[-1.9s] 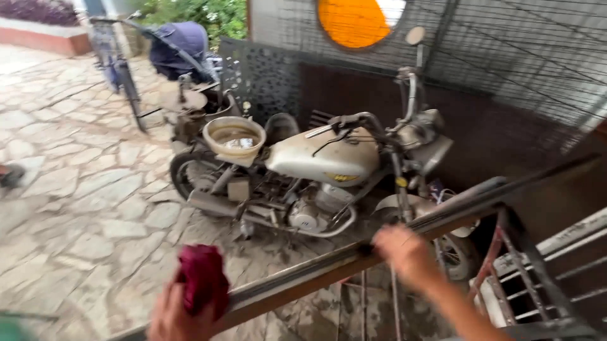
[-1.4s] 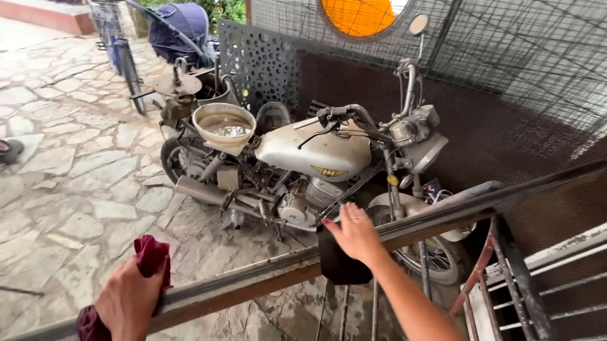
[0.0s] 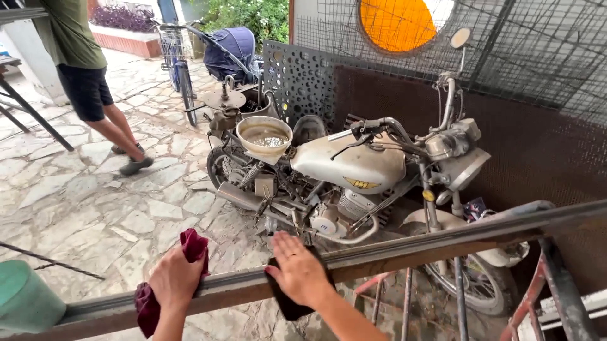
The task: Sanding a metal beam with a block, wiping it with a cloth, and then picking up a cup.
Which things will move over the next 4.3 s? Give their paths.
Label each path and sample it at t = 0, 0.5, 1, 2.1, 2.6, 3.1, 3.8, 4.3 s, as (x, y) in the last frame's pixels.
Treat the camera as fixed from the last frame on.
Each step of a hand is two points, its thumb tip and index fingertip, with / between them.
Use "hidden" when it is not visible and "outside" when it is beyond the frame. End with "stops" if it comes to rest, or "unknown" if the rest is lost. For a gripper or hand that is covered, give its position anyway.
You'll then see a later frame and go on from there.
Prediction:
black sandpaper sheet: (298, 287) (327, 275) (375, 254) (365, 271) (350, 270) (349, 276) (347, 283) (387, 266)
right hand: (277, 265)/(279, 238) (307, 237)/(323, 225) (357, 219)/(376, 220) (342, 249)/(359, 223) (316, 242)/(329, 222) (317, 248)/(328, 223) (305, 251)/(318, 229) (354, 235)/(369, 220)

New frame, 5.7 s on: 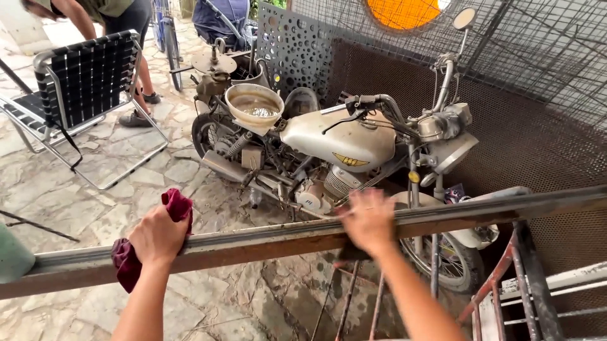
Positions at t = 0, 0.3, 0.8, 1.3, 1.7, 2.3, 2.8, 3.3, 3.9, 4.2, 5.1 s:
black sandpaper sheet: (358, 242) (335, 244) (325, 244) (320, 254) (325, 248) (313, 245) (329, 244) (340, 236) (316, 248) (314, 253) (333, 244)
left hand: (195, 211)/(168, 221) (195, 211)/(171, 220) (194, 209)/(171, 219) (187, 205)/(169, 218) (185, 206)/(168, 216) (181, 210)/(170, 221) (182, 210)/(170, 220) (181, 215)/(171, 222) (181, 214)/(173, 225) (182, 213)/(172, 224) (184, 210)/(175, 222)
right hand: (341, 209)/(354, 190) (308, 200)/(324, 187) (293, 210)/(310, 194) (292, 217)/(301, 194) (293, 214)/(302, 191) (281, 212)/(291, 185) (303, 209)/(310, 190) (305, 200)/(317, 183) (286, 220)/(297, 194) (277, 224)/(286, 198) (297, 207)/(312, 190)

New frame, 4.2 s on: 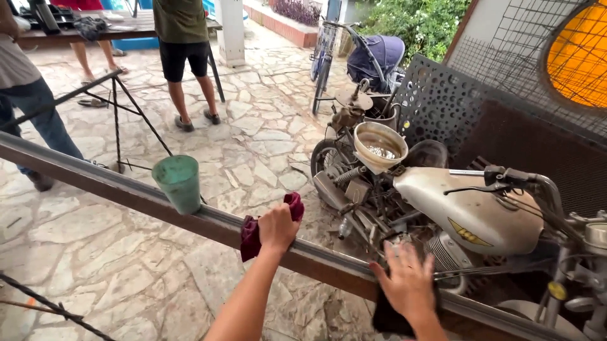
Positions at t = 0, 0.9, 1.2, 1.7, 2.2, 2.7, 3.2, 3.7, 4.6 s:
black sandpaper sheet: (400, 307) (424, 308) (406, 303) (411, 302) (380, 305) (382, 303) (417, 311) (442, 321) (472, 319)
right hand: (374, 260)/(388, 239) (399, 253)/(418, 242) (387, 260)/(406, 245) (390, 251)/(411, 244) (358, 251)/(376, 234) (359, 260)/(375, 240) (400, 263)/(419, 252) (430, 267)/(449, 258) (452, 264)/(473, 267)

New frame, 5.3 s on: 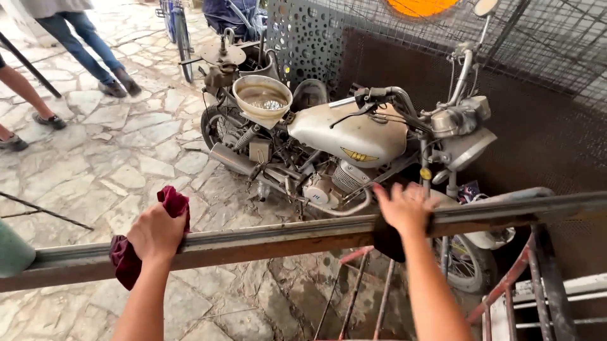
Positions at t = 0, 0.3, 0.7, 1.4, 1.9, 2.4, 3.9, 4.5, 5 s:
black sandpaper sheet: (396, 237) (353, 247) (352, 246) (329, 256) (330, 239) (310, 244) (277, 252) (291, 247) (307, 252)
right hand: (370, 190)/(394, 189) (330, 213)/(345, 191) (326, 216)/(337, 192) (292, 230)/(298, 193) (286, 218)/(305, 186) (268, 216)/(285, 185) (234, 225)/(258, 197) (246, 211)/(275, 197) (272, 225)/(289, 204)

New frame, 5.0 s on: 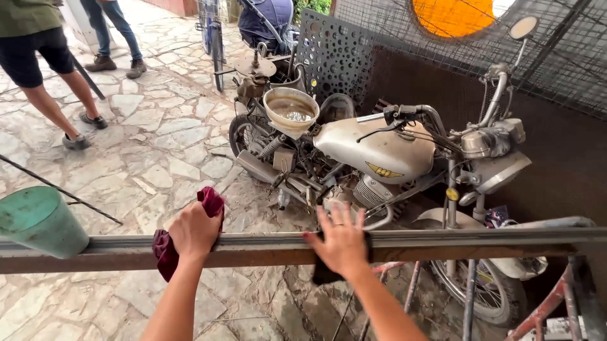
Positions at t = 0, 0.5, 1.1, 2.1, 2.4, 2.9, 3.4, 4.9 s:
black sandpaper sheet: (336, 260) (376, 252) (361, 261) (396, 249) (404, 251) (387, 255) (381, 265) (381, 265)
left hand: (224, 209)/(205, 220) (227, 209)/(206, 219) (227, 207)/(204, 219) (216, 210)/(206, 219) (217, 209)/(207, 220) (219, 209)/(207, 219) (213, 215)/(208, 221) (217, 213)/(207, 221)
right hand: (305, 231)/(320, 211) (342, 216)/(359, 200) (335, 227)/(348, 204) (368, 207)/(382, 194) (374, 212)/(387, 200) (360, 215)/(368, 205) (355, 227)/(363, 206) (358, 225)/(365, 208)

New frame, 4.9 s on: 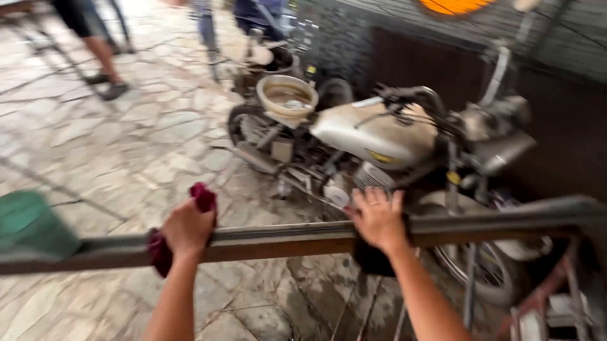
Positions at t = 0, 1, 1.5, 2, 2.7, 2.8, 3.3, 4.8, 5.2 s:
black sandpaper sheet: (377, 249) (381, 237) (376, 244) (369, 245) (370, 233) (343, 242) (356, 244) (365, 227) (364, 234)
right hand: (354, 211)/(361, 194) (354, 195)/(378, 190) (346, 200)/(370, 197) (329, 219)/(341, 188) (326, 255)/(355, 212) (308, 273)/(337, 220) (317, 270)/(347, 222) (321, 252)/(351, 210) (319, 256)/(351, 209)

